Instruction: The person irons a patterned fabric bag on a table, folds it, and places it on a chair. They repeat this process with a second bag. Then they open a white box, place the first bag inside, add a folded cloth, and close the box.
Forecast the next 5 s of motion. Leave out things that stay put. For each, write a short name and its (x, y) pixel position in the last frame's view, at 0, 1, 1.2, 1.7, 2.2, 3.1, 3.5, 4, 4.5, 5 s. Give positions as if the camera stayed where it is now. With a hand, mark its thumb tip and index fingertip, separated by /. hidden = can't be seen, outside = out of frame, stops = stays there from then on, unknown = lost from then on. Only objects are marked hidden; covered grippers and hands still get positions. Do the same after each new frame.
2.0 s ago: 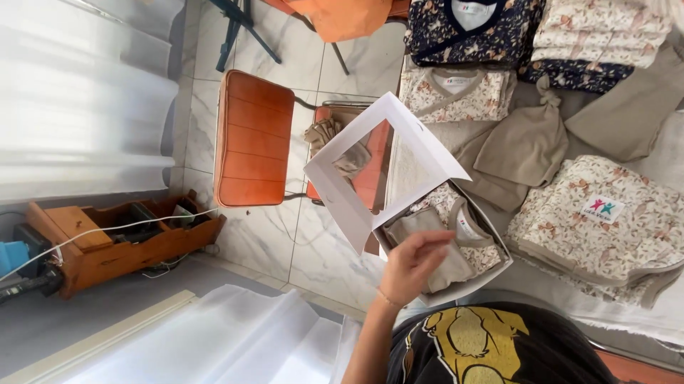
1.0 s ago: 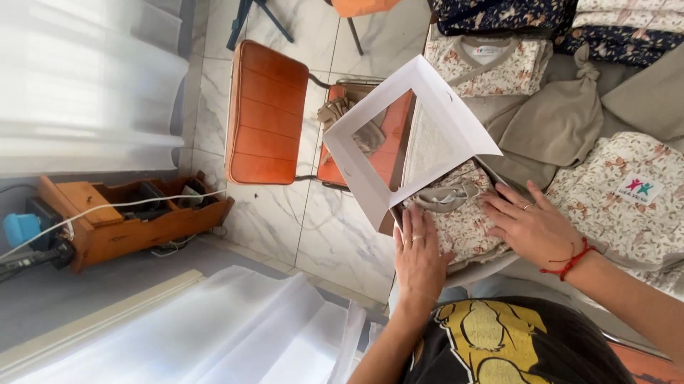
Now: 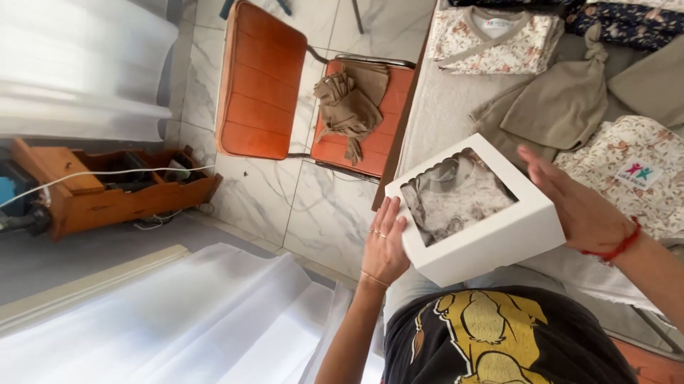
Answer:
white gift box with window lid: (472, 211) (445, 184) (461, 161) (455, 178) (452, 179) (449, 191) (440, 185) stops
folded floral baby garment with beige collar: (457, 199) (440, 156) (443, 151) (451, 143) (446, 150) (441, 167) (437, 174) (438, 180) stops
left hand: (408, 233)/(405, 220) (376, 226)/(383, 226) (392, 196)/(394, 181) (396, 186)/(415, 176) (393, 204)/(405, 194) (386, 230)/(392, 222) (351, 194)/(379, 202) (382, 201)/(377, 206) (394, 194)/(381, 166) (389, 188)/(373, 169)
right hand: (521, 232)/(530, 170) (509, 242)/(480, 234) (442, 225)/(438, 203) (446, 228)/(441, 194) (429, 246)/(438, 198) (461, 253)/(468, 234) (512, 221)/(490, 214) (484, 220)/(487, 206) (482, 211)/(488, 196) (469, 212)/(482, 215)

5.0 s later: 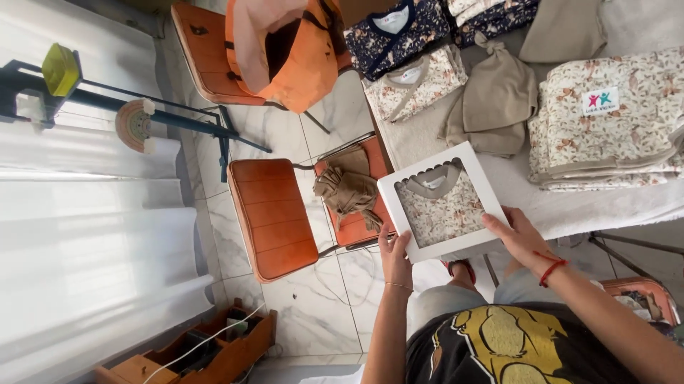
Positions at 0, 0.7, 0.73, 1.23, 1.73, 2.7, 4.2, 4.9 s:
white gift box with window lid: (442, 203) (439, 201) (439, 200) (467, 205) outside outside hidden hidden
white gift box with window lid: hidden hidden hidden hidden outside outside (455, 178) (426, 203)
folded floral baby garment with beige collar: (440, 204) (438, 203) (438, 202) (466, 208) outside outside hidden hidden
left hand: (407, 234)/(387, 227) (399, 232)/(407, 225) (400, 232)/(408, 224) (429, 250)/(415, 216) outside outside (398, 203)/(412, 189) (434, 218)/(385, 194)
right hand: (478, 214)/(496, 210) (489, 216)/(488, 204) (490, 216)/(485, 207) (514, 247)/(508, 231) outside outside (525, 197)/(506, 177) (473, 205)/(460, 197)

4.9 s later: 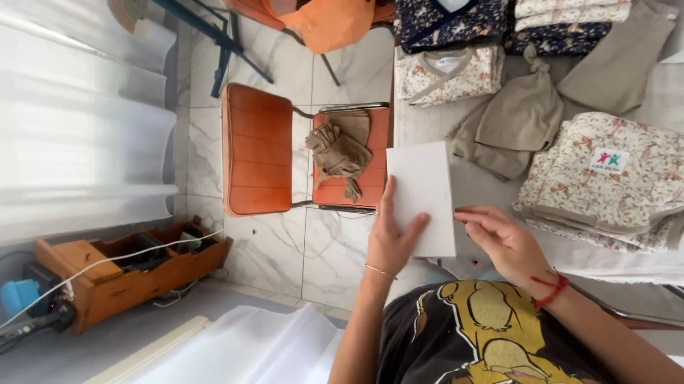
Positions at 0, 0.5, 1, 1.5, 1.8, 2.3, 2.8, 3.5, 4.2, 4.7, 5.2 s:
white gift box with window lid: (421, 199) (432, 222) (430, 219) (433, 209) (436, 215) (424, 204) (440, 210) (454, 192) (446, 170) stops
folded floral blanket with logo label: (604, 176) (604, 176) (604, 176) (604, 176) (604, 176) (604, 176) (604, 176) (604, 176) (604, 176) (631, 165) hidden
left hand: (427, 220)/(389, 179) (403, 226)/(392, 191) (324, 227)/(332, 218) (391, 271)/(376, 242) (350, 220)/(383, 209) (346, 175)/(391, 186) (363, 179)/(412, 187) (394, 196)/(397, 183) (415, 208)/(394, 183) (402, 230)/(405, 218) (396, 229)/(397, 218)
right hand: (468, 221)/(458, 209) (439, 208)/(463, 160) (493, 214)/(500, 161) (503, 218)/(505, 181) (520, 229)/(513, 193) (527, 259)/(511, 228) (478, 171)/(457, 171) (487, 188)/(492, 157) (555, 226)/(564, 187) (610, 205)/(618, 178) unknown

